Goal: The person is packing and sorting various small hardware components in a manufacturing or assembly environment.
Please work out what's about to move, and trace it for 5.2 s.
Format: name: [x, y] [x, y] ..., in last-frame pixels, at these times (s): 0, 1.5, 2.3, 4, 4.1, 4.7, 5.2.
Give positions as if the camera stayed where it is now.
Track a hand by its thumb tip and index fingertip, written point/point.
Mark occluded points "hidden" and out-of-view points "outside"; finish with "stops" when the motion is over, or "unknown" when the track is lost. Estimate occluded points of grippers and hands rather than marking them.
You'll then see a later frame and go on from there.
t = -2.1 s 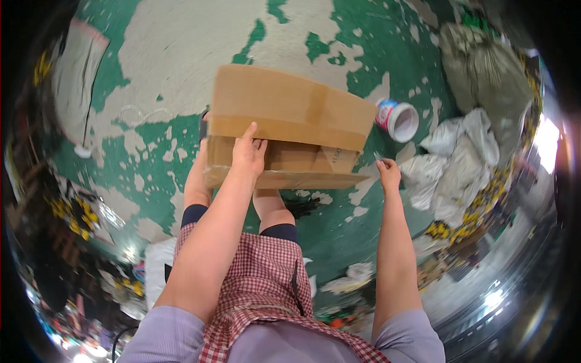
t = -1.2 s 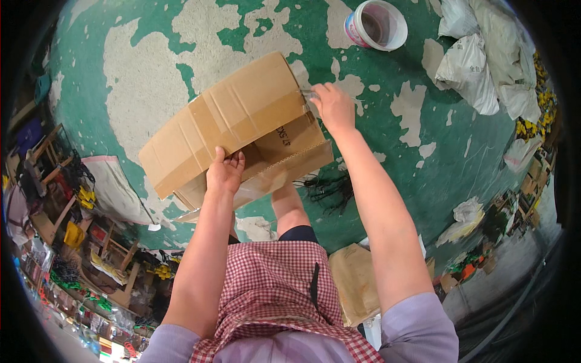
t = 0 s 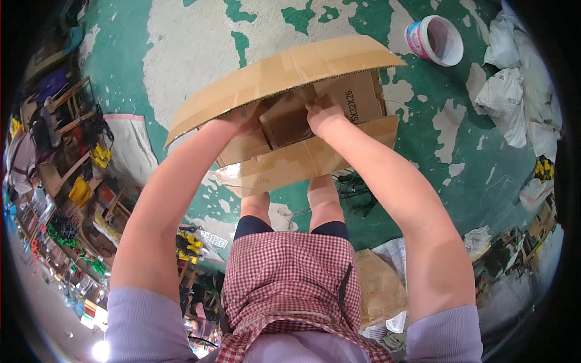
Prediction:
brown cardboard box: [290, 118] [279, 120] [290, 116] [274, 114] stops
flat cardboard liner sheet: hidden [279, 117] [280, 114] [308, 224] [308, 224] [303, 221] [303, 221]
small metal cutting blade: hidden [389, 102] [386, 101] [322, 184] [319, 179] hidden hidden
large bundle of wired silver components: hidden hidden hidden [283, 102] [286, 101] [244, 127] [237, 192]
left hand: [262, 100]/[267, 102] [188, 42]/[157, 41] [229, 94]/[224, 86] [299, 120]/[304, 106] [310, 104]/[313, 94] [253, 151]/[258, 145] [240, 196]/[238, 188]
right hand: [314, 117]/[309, 106] [385, 111]/[392, 95] [387, 112]/[389, 93] [335, 186]/[338, 185] [328, 185]/[330, 183] [322, 153]/[318, 143] [294, 181]/[295, 177]

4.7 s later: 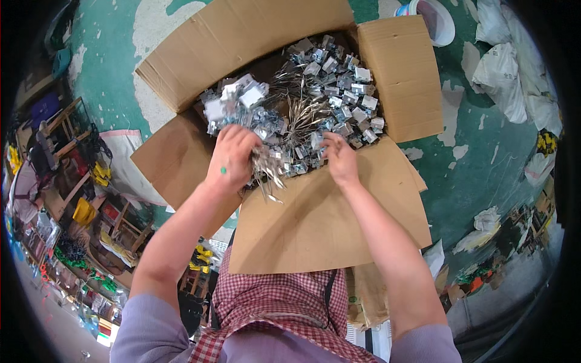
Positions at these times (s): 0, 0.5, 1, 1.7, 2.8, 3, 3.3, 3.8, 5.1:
large bundle of wired silver components: [243, 127] [242, 196] [294, 151] [201, 185] [164, 231] [174, 248] [183, 243] [144, 236] [189, 276]
small bundle of wired silver components: hidden hidden hidden [316, 69] [285, 189] [254, 198] [230, 201] [190, 220] [118, 196]
left hand: [255, 151]/[260, 144] [246, 200]/[243, 192] [317, 175]/[324, 143] [213, 215]/[209, 214] [153, 234]/[159, 243] [163, 251]/[166, 255] [164, 247]/[168, 238] [158, 252]/[149, 245] [182, 276]/[189, 273]
right hand: [328, 147]/[323, 137] [302, 179]/[302, 175] [330, 171]/[330, 154] [287, 81]/[284, 75] [305, 221]/[313, 214] [271, 227]/[285, 217] [244, 223]/[254, 209] [200, 232]/[213, 224] [120, 198]/[119, 190]

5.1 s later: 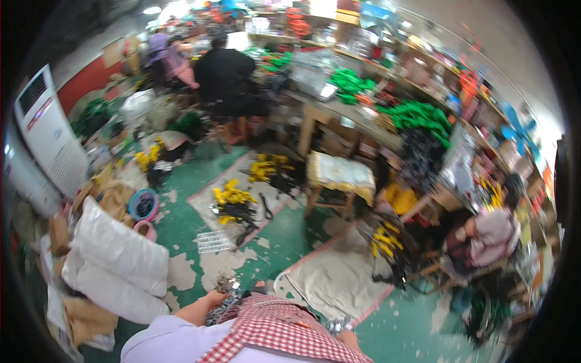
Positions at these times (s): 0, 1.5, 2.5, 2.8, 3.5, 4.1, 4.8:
large bundle of wired silver components: [225, 298] [204, 301] [204, 298] [205, 301] [208, 296] [211, 288] [228, 248]
small bundle of wired silver components: [340, 327] [317, 274] [323, 277] [316, 273] [316, 277] [316, 284] [318, 314]
left hand: [232, 295]/[227, 299] [220, 304]/[221, 304] [217, 296]/[217, 297] [219, 298]/[219, 300] [216, 301]/[217, 302] [209, 294]/[208, 295] [227, 250]/[225, 250]
right hand: [335, 337]/[340, 334] [323, 287]/[328, 287] [326, 292]/[332, 290] [323, 288]/[327, 286] [320, 288]/[324, 286] [320, 298]/[322, 296] [315, 320]/[315, 322]

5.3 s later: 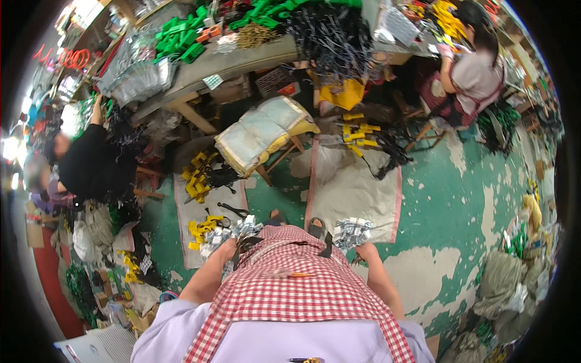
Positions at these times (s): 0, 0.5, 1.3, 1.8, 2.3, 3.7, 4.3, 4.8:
large bundle of wired silver components: [229, 234] hidden hidden hidden hidden hidden [270, 134] [264, 151]
small bundle of wired silver components: [352, 234] [354, 230] [352, 209] [353, 225] [359, 215] [358, 212] [359, 219] [364, 220]
right hand: [357, 249]/[362, 251] [353, 239]/[355, 243] [347, 216]/[347, 217] [348, 230]/[350, 229] [352, 221]/[354, 220] [353, 219]/[354, 217] [352, 227]/[353, 230] [352, 222]/[355, 224]

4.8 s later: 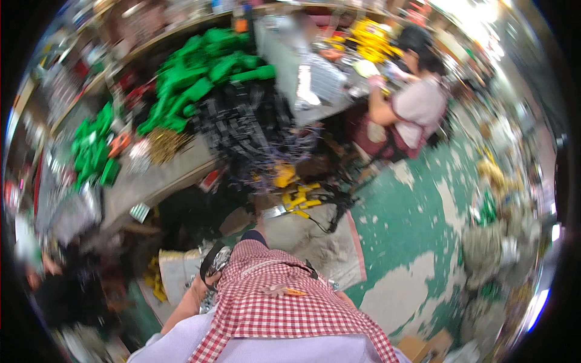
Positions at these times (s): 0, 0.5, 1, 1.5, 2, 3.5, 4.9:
large bundle of wired silver components: [214, 272] [153, 289] [79, 214] [60, 176] [64, 167] [78, 156] [74, 163]
small bundle of wired silver components: [330, 285] [285, 227] [121, 189] [79, 142] [74, 141] [88, 136] [90, 127]
left hand: [220, 265]/[219, 261] [141, 288]/[147, 293] [76, 218]/[79, 223] [58, 165]/[61, 173] [51, 159]/[52, 160] [76, 141]/[73, 154] [73, 161]/[70, 159]
right hand: [320, 292]/[323, 291] [298, 237]/[303, 233] [125, 173]/[132, 173] [74, 122]/[80, 124] [57, 122]/[65, 131] [87, 124]/[86, 113] [77, 152]/[78, 152]

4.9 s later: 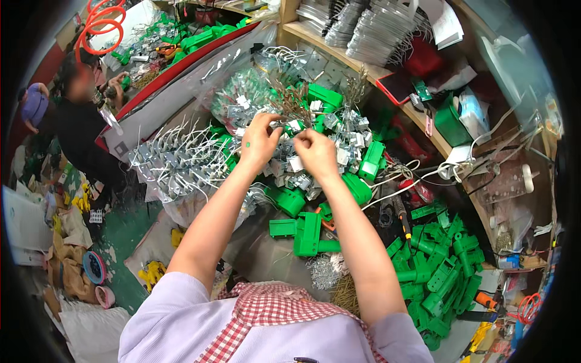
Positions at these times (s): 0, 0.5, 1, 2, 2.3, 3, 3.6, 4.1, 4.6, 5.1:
left hand: [279, 129]/[278, 116] [278, 121]/[278, 115] [297, 105]/[290, 104] [288, 109]/[278, 105] [292, 124]/[286, 129] [280, 120]/[284, 131] [283, 134]/[286, 142] [278, 135]/[280, 147] [287, 146]/[282, 145] [278, 129]/[275, 128]
right hand: [300, 139]/[300, 136] [290, 120]/[285, 127] [301, 121]/[293, 124] [295, 125]/[292, 126] [299, 128]/[299, 127] [287, 137]/[288, 135] [292, 133]/[295, 130] [286, 137]/[290, 136] [294, 139]/[294, 137] [283, 138]/[283, 138]

